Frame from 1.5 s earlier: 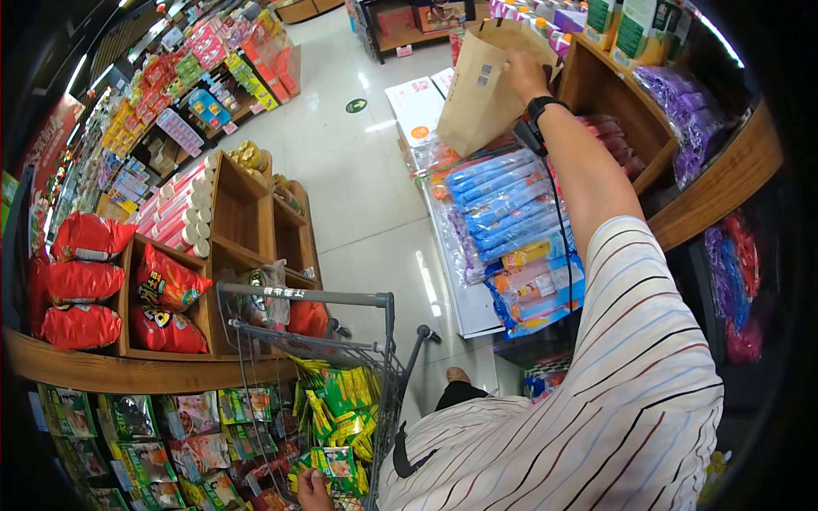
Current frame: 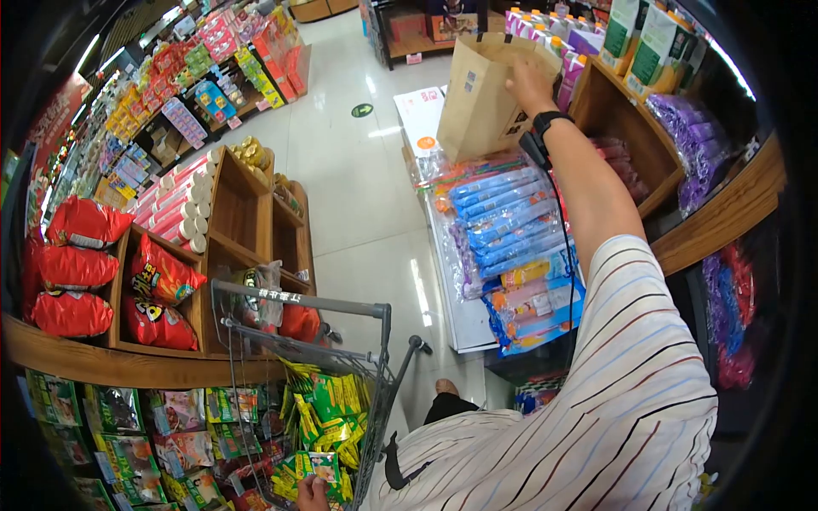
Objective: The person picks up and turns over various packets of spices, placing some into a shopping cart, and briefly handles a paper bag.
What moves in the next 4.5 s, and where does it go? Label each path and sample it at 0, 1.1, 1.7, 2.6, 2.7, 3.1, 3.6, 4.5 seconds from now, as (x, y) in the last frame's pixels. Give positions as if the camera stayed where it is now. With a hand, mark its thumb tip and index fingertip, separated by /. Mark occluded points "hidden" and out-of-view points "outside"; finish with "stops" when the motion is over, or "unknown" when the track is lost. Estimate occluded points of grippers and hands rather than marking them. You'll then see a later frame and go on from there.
brown paper bag: (492, 96) (476, 127) stops
left hand: (318, 482)/(313, 476) (308, 502)/(308, 499) outside (325, 508)/(324, 504) (326, 499)/(326, 496) (338, 484)/(332, 485) (345, 480)/(336, 481) (341, 484)/(344, 488)
right hand: (510, 79)/(515, 58) (305, 365)/(307, 353) (303, 474)/(308, 469) (344, 473)/(348, 469) stops

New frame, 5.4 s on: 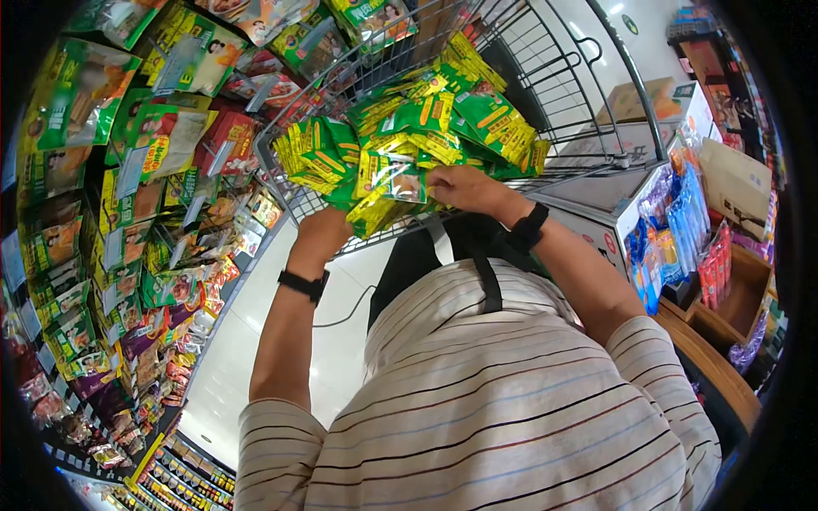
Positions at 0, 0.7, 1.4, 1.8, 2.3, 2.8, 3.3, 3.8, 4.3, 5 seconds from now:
green and yellow white pepper packet: (355, 204) (341, 188) (323, 151) (254, 151) (237, 159) (153, 154) (16, 238) hidden hidden hidden
left hand: (347, 227)/(344, 216) (276, 219)/(301, 193) (319, 217)/(325, 191) (278, 237)/(277, 202) (261, 229)/(260, 202) (174, 248)/(179, 216) (42, 307)/(37, 243) unknown
right hand: (432, 193)/(429, 185) (382, 162)/(365, 163) (375, 165)/(352, 149) (312, 176)/(289, 163) (302, 203)/(266, 166) (240, 194)/(200, 148) (52, 244)/(33, 200) unknown

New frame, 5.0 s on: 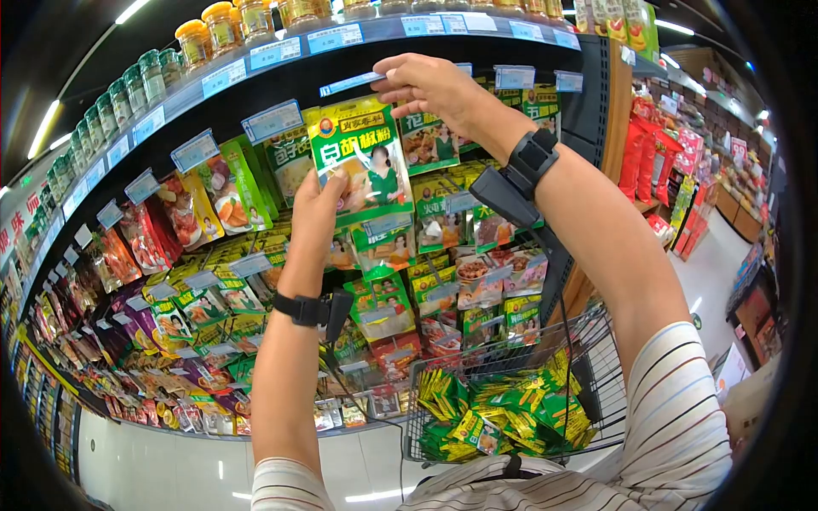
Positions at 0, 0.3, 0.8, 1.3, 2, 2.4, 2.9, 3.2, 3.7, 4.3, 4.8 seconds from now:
left hand: (343, 170)/(349, 171) (352, 158)/(358, 160) (349, 156)/(354, 169) (339, 199)/(327, 184) (440, 429)/(437, 430) (445, 442)/(447, 437) (446, 450)/(448, 443) (444, 454)/(438, 450) (447, 459)/(438, 454) (439, 441)/(440, 437) (440, 442)/(437, 445)
right hand: (390, 71)/(376, 70) (388, 77)/(375, 76) (401, 108)/(388, 106) (492, 291)/(471, 280) (548, 378)/(536, 379) (552, 394)/(542, 396) (553, 396)/(542, 401) (552, 396)/(542, 400) (548, 397)/(539, 402) stops

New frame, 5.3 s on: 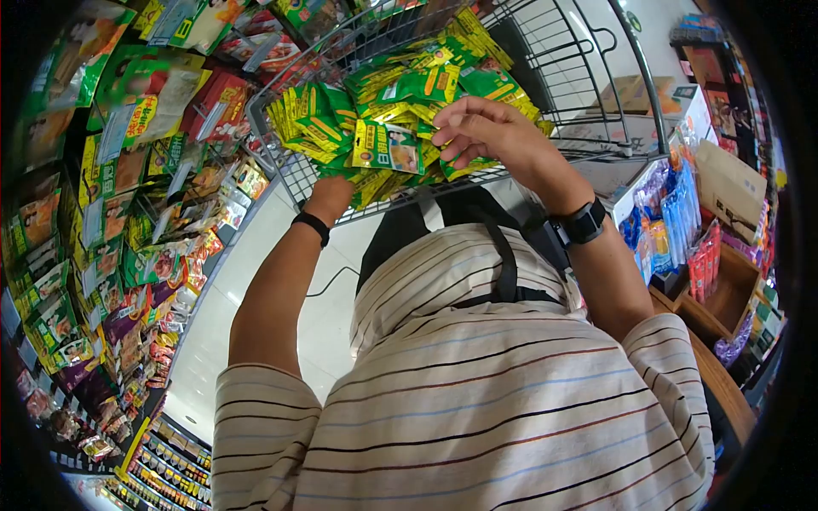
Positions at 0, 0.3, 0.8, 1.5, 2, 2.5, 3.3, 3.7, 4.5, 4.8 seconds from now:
green and yellow white pepper packet: (358, 187) (366, 191) (352, 167) (326, 137) (303, 119) (428, 46) (290, 133) (279, 145) (241, 106) (76, 105)
left hand: (342, 194)/(343, 195) (344, 201)/(348, 192) (286, 189)/(308, 162) (295, 180)/(313, 159) (297, 179)/(299, 145) (268, 159)/(298, 125) (222, 157)/(242, 168) (214, 173)/(235, 180) (213, 209)/(198, 194) (195, 194)/(126, 137)
right hand: (456, 115)/(441, 127) (444, 127)/(430, 134) (412, 134)/(396, 125) (376, 115)/(363, 119) (376, 94)/(360, 105) (424, 77)/(362, 141) (413, 105)/(357, 129) (378, 153)/(350, 145) (347, 127)/(328, 118) (197, 164)/(175, 105)

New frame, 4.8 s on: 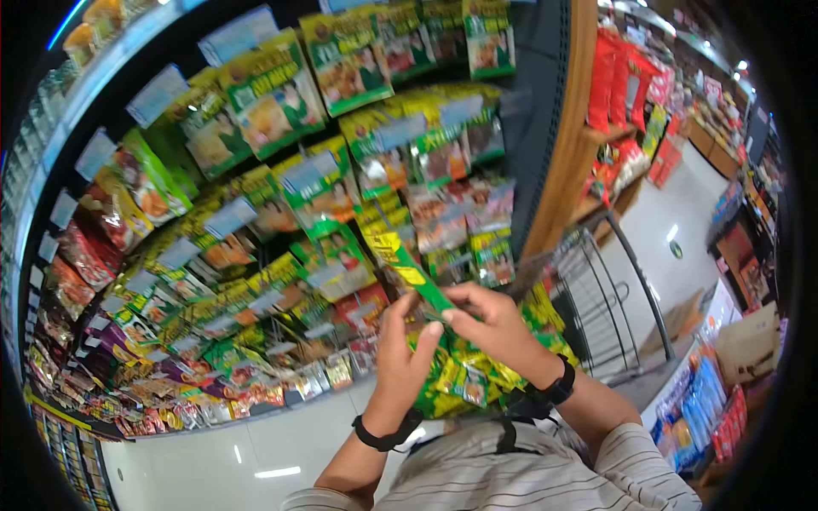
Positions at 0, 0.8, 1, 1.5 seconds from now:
green and yellow white pepper packet: (406, 268) (263, 165) (253, 157) (241, 138)
left hand: (433, 325)/(412, 294) (242, 185)/(249, 171) (230, 177)/(237, 163) (217, 158)/(225, 145)
right hand: (449, 316)/(443, 298) (352, 98)/(338, 78) (283, 47)/(292, 31) outside

